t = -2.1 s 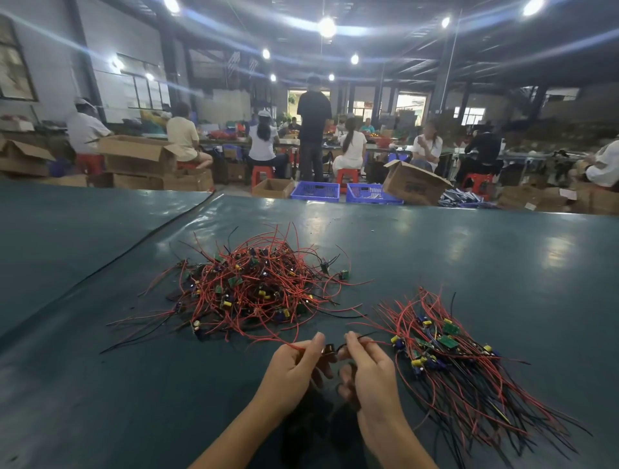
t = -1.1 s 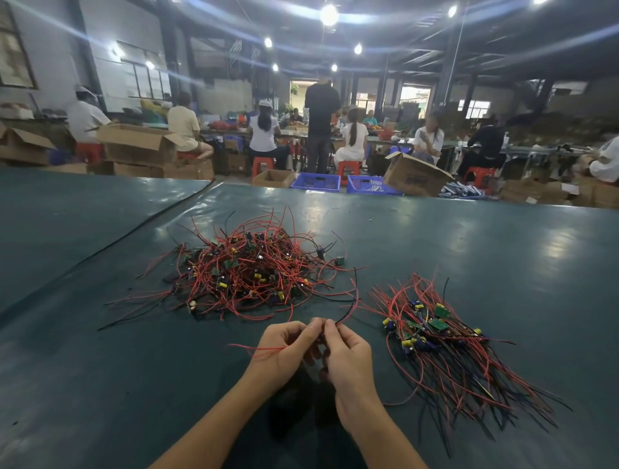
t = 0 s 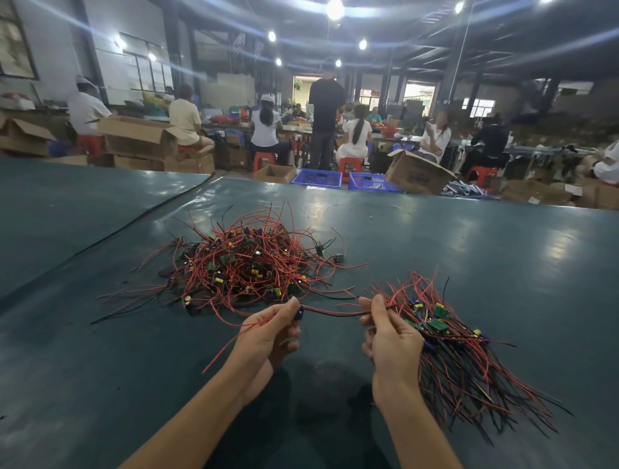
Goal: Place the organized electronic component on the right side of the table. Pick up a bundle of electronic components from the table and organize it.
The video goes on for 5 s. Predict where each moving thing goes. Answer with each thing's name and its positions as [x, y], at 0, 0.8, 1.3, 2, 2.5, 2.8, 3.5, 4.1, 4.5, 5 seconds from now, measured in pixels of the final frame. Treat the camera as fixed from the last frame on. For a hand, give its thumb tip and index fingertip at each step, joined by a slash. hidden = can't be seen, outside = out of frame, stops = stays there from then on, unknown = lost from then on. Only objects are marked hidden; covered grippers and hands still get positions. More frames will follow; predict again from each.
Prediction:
small circuit board with red and black wires: [298, 312] [309, 334] [325, 315] [310, 325] [315, 328] [316, 333] [391, 327] hidden hidden hidden
small circuit board with red and black wires: hidden hidden hidden hidden hidden hidden hidden hidden [255, 261] [265, 281]
left hand: [301, 306]/[304, 315] [317, 355]/[330, 354] [306, 316]/[323, 328] [315, 307]/[318, 349] [315, 314]/[329, 346] [321, 317]/[326, 358] [251, 285]/[283, 314] [265, 271]/[254, 248] [263, 266]/[253, 255] [265, 279]/[265, 271]
right hand: [374, 295]/[356, 301] [307, 319]/[302, 335] [330, 305]/[325, 313] [355, 302]/[360, 313] [318, 306]/[305, 321] [355, 297]/[340, 308] [385, 314]/[384, 315] [386, 310]/[382, 308] [380, 306]/[379, 305] [372, 306]/[370, 304]

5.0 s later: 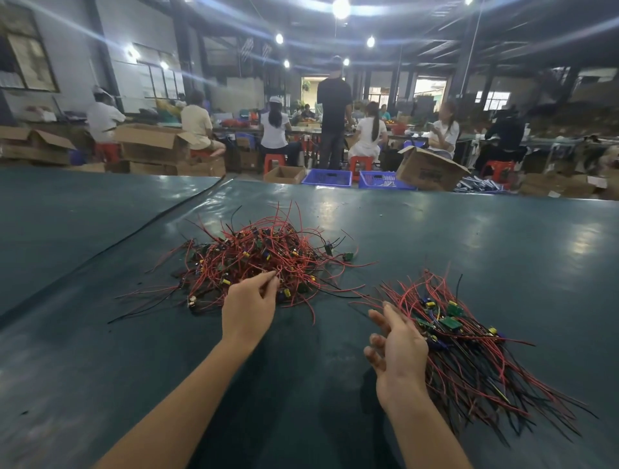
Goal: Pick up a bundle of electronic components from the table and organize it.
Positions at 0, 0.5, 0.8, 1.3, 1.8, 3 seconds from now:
small circuit board with red and black wires: [274, 280] [332, 314] [343, 315] [338, 315] [332, 322] [328, 311]
left hand: [274, 278]/[274, 270] [336, 329]/[343, 321] [335, 323]/[344, 336] [338, 319]/[338, 311] [328, 312]/[333, 315] [320, 307]/[325, 312]
right hand: [382, 304]/[379, 302] [340, 308]/[331, 314] [345, 310]/[335, 317] [341, 307]/[330, 319] [335, 319]/[336, 315] [375, 300]/[378, 308]

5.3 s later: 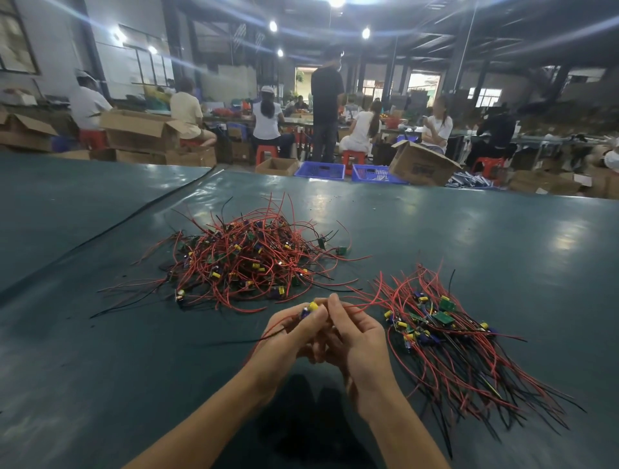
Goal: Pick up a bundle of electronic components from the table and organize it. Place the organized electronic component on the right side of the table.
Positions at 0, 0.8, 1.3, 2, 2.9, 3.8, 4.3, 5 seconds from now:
small circuit board with red and black wires: [309, 310] [313, 312] [324, 325] [326, 319] [409, 314] [413, 325] stops
small circuit board with red and black wires: [181, 295] [181, 295] [181, 295] [181, 295] [181, 295] [181, 295] [246, 303] [317, 326]
left hand: [320, 310]/[325, 348] [316, 297]/[317, 337] [330, 307]/[317, 353] [304, 294]/[324, 324] [322, 340]/[327, 332] [240, 305]/[232, 285] [260, 300]/[270, 294] [322, 324]/[318, 316]
right hand: [325, 299]/[308, 311] [326, 301]/[315, 312] [388, 293]/[378, 298] [343, 294]/[337, 343] [399, 308]/[421, 275] [362, 317]/[368, 305] [353, 317]/[357, 305] [321, 333]/[311, 315]

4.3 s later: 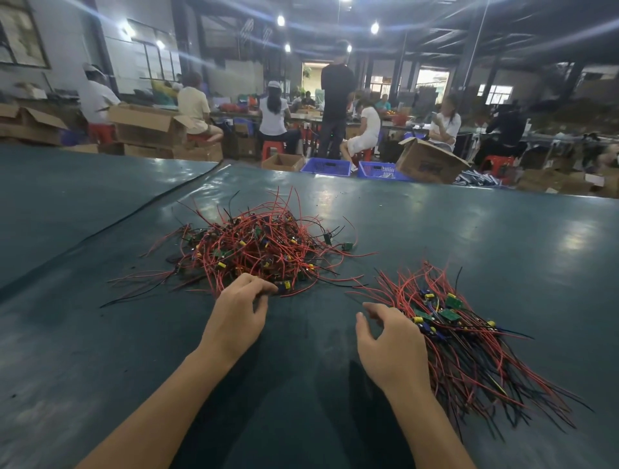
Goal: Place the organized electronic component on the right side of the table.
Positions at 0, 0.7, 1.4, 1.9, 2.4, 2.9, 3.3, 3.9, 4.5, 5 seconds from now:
small circuit board with red and black wires: [253, 295] [324, 318] [312, 312] [337, 308] [340, 317] [328, 308] [339, 320] [343, 327] [339, 324] [318, 306]
left hand: [266, 293]/[276, 287] [328, 317]/[324, 309] [326, 318]/[320, 307] [337, 322]/[324, 319] [336, 305]/[346, 310] [326, 294]/[333, 300] [340, 306]/[342, 335] [351, 314]/[350, 344] [346, 314]/[344, 345] [333, 303]/[333, 320]
right hand: [359, 312]/[363, 300] [327, 326]/[316, 309] [353, 285]/[343, 293] [349, 292]/[338, 308] [361, 285]/[347, 319] [350, 288]/[329, 303] [342, 294]/[329, 315] [392, 286]/[373, 296] [367, 287]/[352, 297] [400, 280]/[381, 286]

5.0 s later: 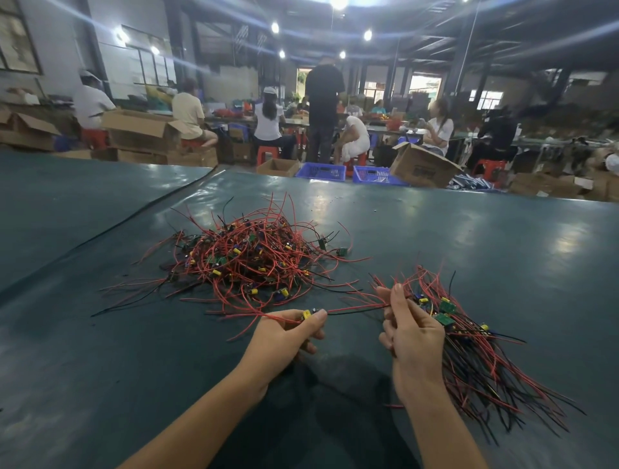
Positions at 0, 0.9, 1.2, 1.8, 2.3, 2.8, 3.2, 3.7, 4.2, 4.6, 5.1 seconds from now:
small circuit board with red and black wires: [311, 314] [298, 291] [330, 315] [340, 314] [331, 315] [328, 326] [333, 334] [328, 319] [316, 326] [379, 310] [388, 307]
left hand: [327, 309]/[327, 326] [306, 293]/[306, 298] [329, 308]/[337, 330] [338, 337]/[336, 322] [315, 299]/[344, 333] [332, 302]/[340, 340] [335, 313]/[339, 353] [331, 299]/[333, 340] [320, 298]/[324, 340] [319, 306]/[315, 329] [276, 319]/[269, 293]
right hand: [393, 285]/[375, 292] [405, 276]/[358, 292] [363, 287]/[327, 315] [342, 300]/[338, 313] [339, 296]/[333, 322] [339, 296]/[328, 316] [404, 287]/[392, 300] [363, 284]/[342, 305] [334, 296]/[313, 349] [396, 292]/[374, 330] [399, 286]/[395, 333]

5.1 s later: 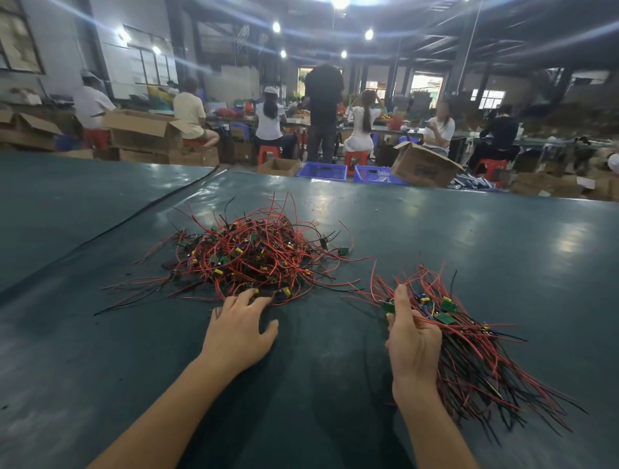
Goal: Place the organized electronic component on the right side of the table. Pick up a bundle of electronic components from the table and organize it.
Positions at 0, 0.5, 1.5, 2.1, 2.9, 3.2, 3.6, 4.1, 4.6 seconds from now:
small circuit board with red and black wires: [390, 307] [404, 296] [385, 323] hidden hidden hidden hidden hidden hidden
green circuit board with red and black wires: hidden hidden [258, 314] [333, 330] [393, 326] [390, 329] [389, 330] [374, 325] [376, 329]
blue and yellow wired component: [282, 293] [282, 293] [282, 293] [305, 315] [334, 343] [332, 349] [311, 325] [280, 301] [280, 307]
left hand: [278, 318]/[271, 293] [279, 319]/[274, 297] [281, 314]/[275, 319] [340, 331]/[331, 337] [298, 281]/[304, 281] [346, 367]/[354, 340] [317, 329]/[327, 302] [312, 321]/[308, 305] [345, 350]/[335, 334]
right hand: [400, 285]/[397, 332] [412, 279]/[403, 292] [366, 316]/[389, 278] [339, 306]/[326, 323] [395, 283]/[369, 297] [396, 285]/[380, 304] [403, 289]/[388, 311] [404, 292]/[370, 309] [411, 291]/[360, 305]

